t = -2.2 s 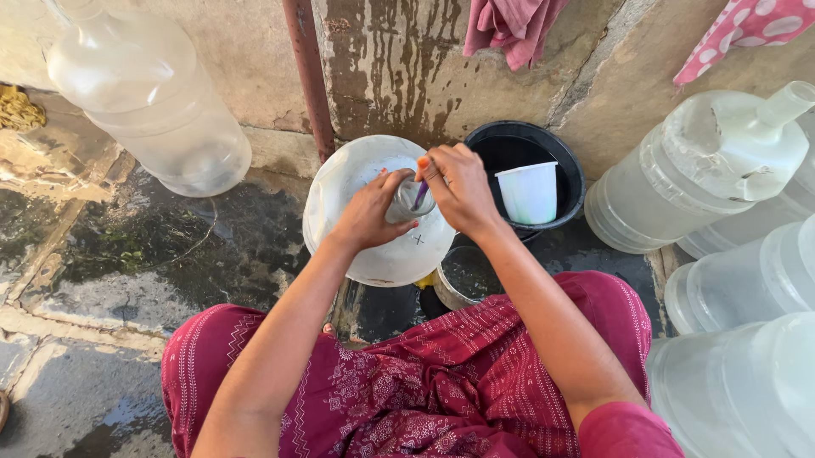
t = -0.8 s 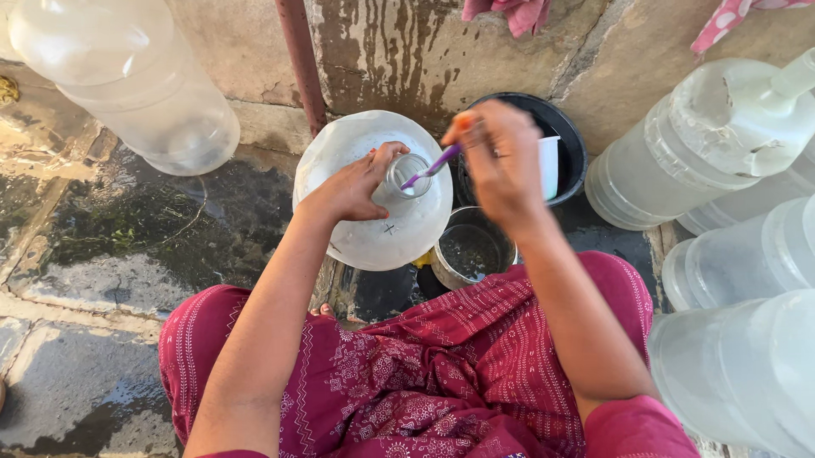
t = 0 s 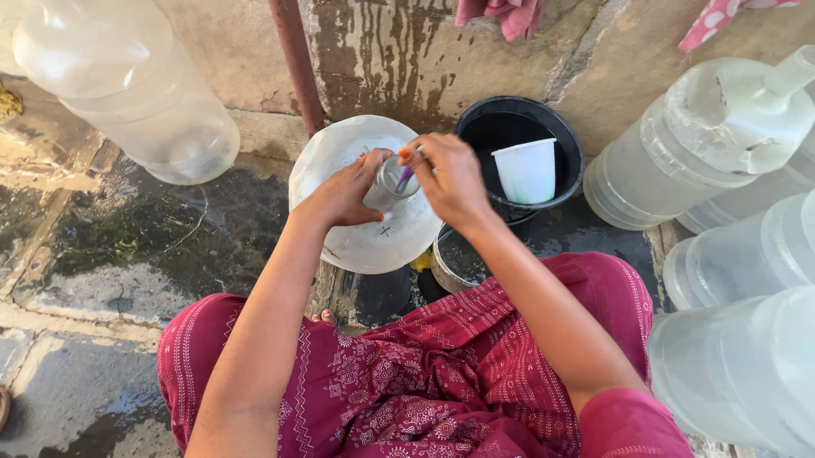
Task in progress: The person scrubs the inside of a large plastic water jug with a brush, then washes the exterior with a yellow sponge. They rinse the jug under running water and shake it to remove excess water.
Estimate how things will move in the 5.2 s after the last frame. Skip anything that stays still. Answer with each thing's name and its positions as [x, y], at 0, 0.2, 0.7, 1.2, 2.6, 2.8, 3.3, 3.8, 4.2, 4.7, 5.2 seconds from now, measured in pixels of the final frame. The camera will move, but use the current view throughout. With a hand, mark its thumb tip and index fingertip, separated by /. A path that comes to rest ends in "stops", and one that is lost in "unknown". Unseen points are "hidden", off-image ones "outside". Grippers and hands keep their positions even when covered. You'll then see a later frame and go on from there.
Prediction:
purple and teal toothbrush: [407, 172] [419, 156] [402, 177] [402, 189] [421, 169] [423, 173] [434, 173] [435, 184] [425, 175] [420, 178] [413, 187]
left hand: [379, 222]/[387, 157] [380, 220]/[388, 154] [381, 222]/[387, 158] [384, 220]/[393, 155] [396, 215]/[402, 162] [394, 219]/[407, 167] [396, 214]/[406, 165] stops
right hand: [406, 150]/[404, 154] [430, 126]/[425, 131] [396, 150]/[398, 160] [388, 164]/[396, 168] [427, 137]/[429, 150] [430, 141]/[430, 147] [448, 144]/[444, 161] [442, 161]/[456, 178] [435, 157]/[444, 171] [427, 166]/[435, 164] [421, 176]/[421, 171]

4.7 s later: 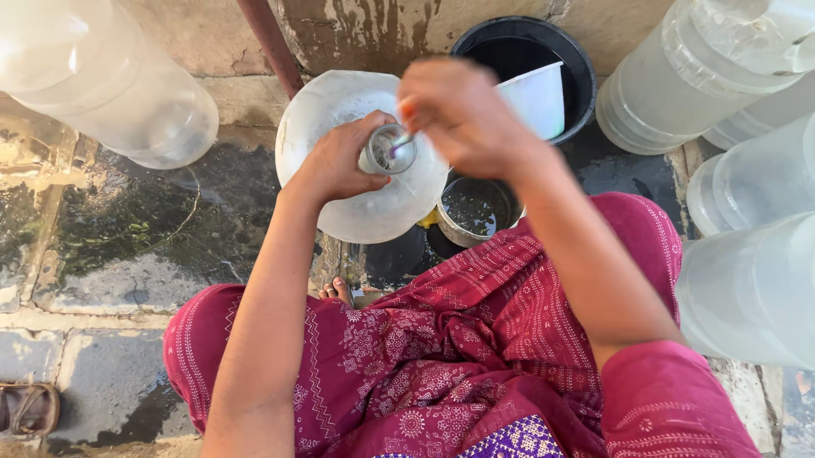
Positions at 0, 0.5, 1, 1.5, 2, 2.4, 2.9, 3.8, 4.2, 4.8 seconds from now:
large clear plastic water jug: [363, 156] [360, 157] [330, 139] [319, 112] [315, 98] [307, 113] [302, 129] [294, 136] [291, 148] [289, 164]
purple and teal toothbrush: [405, 137] [397, 148] [448, 180] [464, 207] [479, 229] stops
yellow sponge: [429, 219] [429, 219] [429, 219] [429, 219] [417, 217] [406, 216] [365, 114] [336, 112] [353, 146] [307, 114]
left hand: [387, 183]/[390, 129] [382, 183]/[386, 126] [350, 140]/[343, 94] [343, 112]/[330, 66] [343, 104]/[329, 60] [336, 107]/[321, 65] [338, 122]/[322, 79] [273, 97]/[260, 93] [249, 92]/[227, 93] [259, 120]/[244, 105]
right hand: [409, 122]/[419, 119] [404, 134]/[404, 129] [450, 168]/[461, 172] [400, 187]/[401, 171] [388, 221]/[389, 201] [413, 208]/[402, 203] [363, 151]/[360, 121] [332, 147]/[326, 122] [351, 171]/[356, 131] [305, 145]/[295, 124]

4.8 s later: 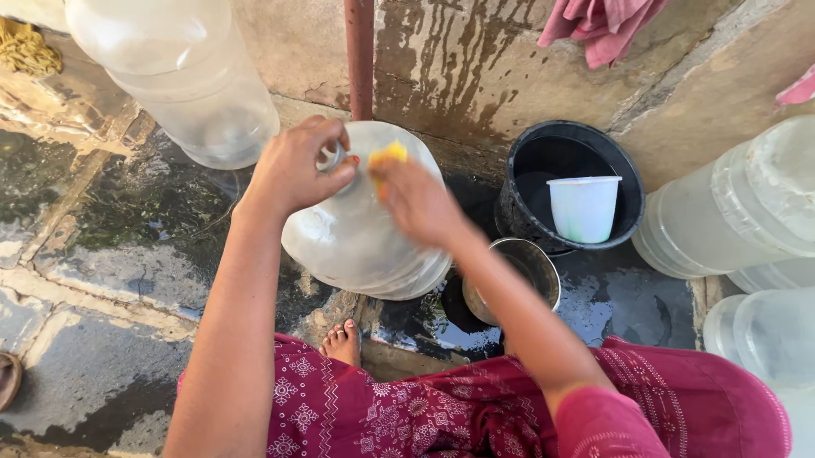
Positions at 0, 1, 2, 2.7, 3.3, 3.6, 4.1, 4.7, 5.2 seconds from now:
large clear plastic water jug: [365, 212] [357, 202] [354, 195] [364, 190] [361, 184] [359, 189] [364, 186] stops
yellow sponge: [386, 162] [411, 186] [443, 216] [452, 224] [435, 193] [428, 185] [414, 170] [422, 176] [427, 181]
left hand: [350, 166]/[339, 147] [310, 146]/[298, 136] [281, 146]/[275, 140] [278, 128]/[267, 128] [253, 137]/[247, 135] [258, 133]/[246, 132] [276, 136]/[248, 133] [264, 131]/[245, 131] [278, 132]/[247, 130]
right hand: [379, 193]/[372, 167] [407, 212]/[416, 172] [456, 207]/[443, 205] [475, 208]/[450, 207] [432, 206]/[445, 184] [481, 238]/[437, 238] [424, 193]/[427, 166] [481, 240]/[438, 237] [439, 187]/[435, 175]

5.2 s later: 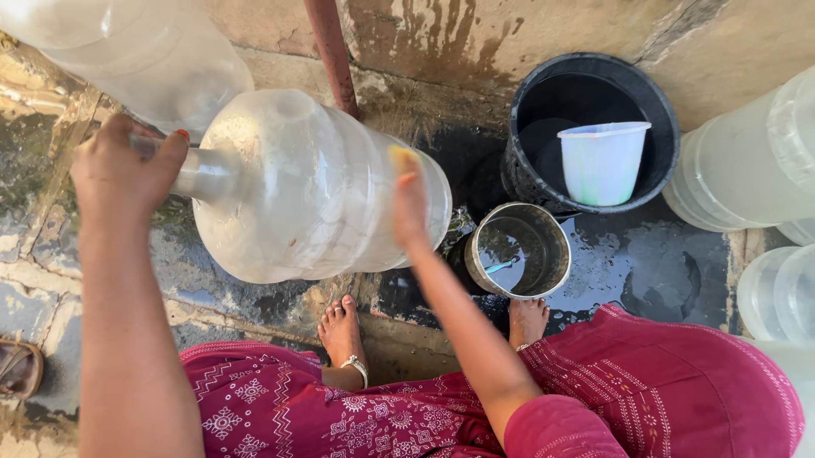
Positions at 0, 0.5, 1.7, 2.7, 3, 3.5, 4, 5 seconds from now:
large clear plastic water jug: [316, 187] [304, 200] [291, 209] [308, 180] [317, 182] [323, 180] [323, 179] [316, 174]
yellow sponge: [400, 159] [346, 124] [304, 134] [376, 223] [334, 211] [388, 152] hidden hidden
left hand: [184, 139]/[150, 140] [190, 143]/[173, 144] [244, 135]/[210, 122] [218, 134]/[199, 126] [214, 143]/[199, 136] [196, 153]/[181, 145] [182, 158]/[174, 153] [175, 151]/[162, 147]
right hand: [406, 174]/[407, 152] [375, 103]/[337, 108] [282, 175]/[306, 109] [346, 268]/[369, 205] [322, 290]/[343, 217] [401, 194]/[396, 153] [473, 201]/[448, 193] [457, 198]/[443, 192]

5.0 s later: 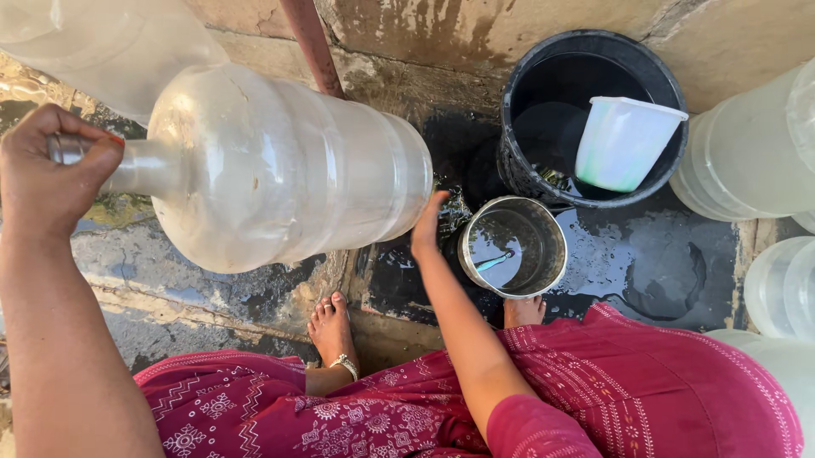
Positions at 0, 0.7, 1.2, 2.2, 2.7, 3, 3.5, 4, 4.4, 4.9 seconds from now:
large clear plastic water jug: [283, 168] [271, 173] [269, 161] [269, 156] [272, 171] [272, 170] [259, 170] [243, 188] [248, 208] [263, 209]
yellow sponge: hidden [284, 204] [323, 139] [416, 182] [430, 175] [287, 183] [316, 175] [248, 162] [250, 100] [297, 153]
left hand: [117, 143]/[102, 139] [113, 133]/[80, 135] [127, 126]/[107, 121] [112, 136]/[96, 129] [126, 134]/[95, 128] [136, 128]/[95, 127] [123, 115]/[95, 116] [127, 120]/[101, 122] [182, 142]/[151, 131] [191, 129]/[163, 120]
right hand: [444, 191]/[432, 184] [311, 243]/[305, 205] [338, 223]/[336, 155] [401, 190]/[422, 172] [431, 176]/[431, 169] [300, 252]/[312, 187] [304, 258]/[327, 188] [220, 245]/[243, 164] [245, 148]/[246, 84] [158, 301]/[143, 229]

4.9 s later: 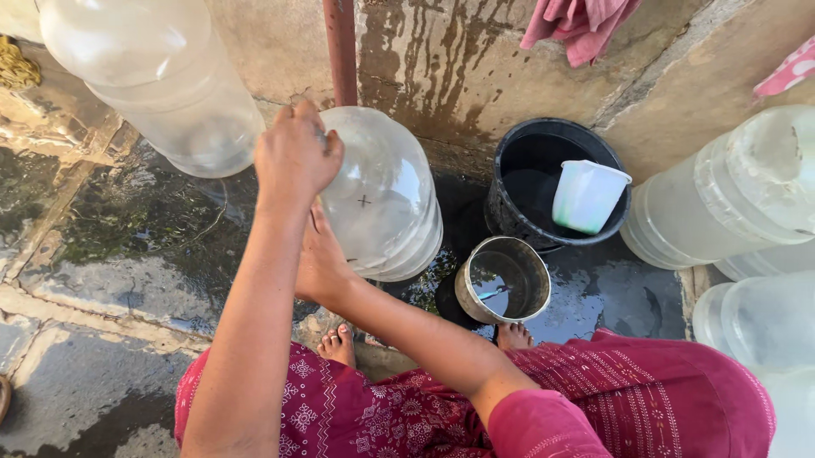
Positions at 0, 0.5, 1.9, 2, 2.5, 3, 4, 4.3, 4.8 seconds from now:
large clear plastic water jug: [365, 195] [343, 189] [334, 183] [333, 187] [333, 187] [342, 179] [335, 178] stops
yellow sponge: [390, 159] [414, 194] [429, 246] [438, 228] [377, 198] [368, 137] [340, 244] [376, 147] [388, 195]
left hand: [330, 134]/[313, 127] [282, 140]/[266, 135] [223, 148]/[208, 147] [227, 140]/[206, 142] [238, 138]/[209, 135] [260, 130]/[248, 126] [250, 133]/[232, 133] [246, 135]/[231, 131] [243, 135]/[233, 135]
right hand: [265, 267]/[267, 208] [389, 244]/[412, 188] [465, 228]/[423, 228] [468, 218]/[425, 217] [388, 220]/[381, 201] [386, 179]/[371, 145] [310, 306]/[337, 244] [369, 191]/[381, 150] [370, 245]/[393, 204]

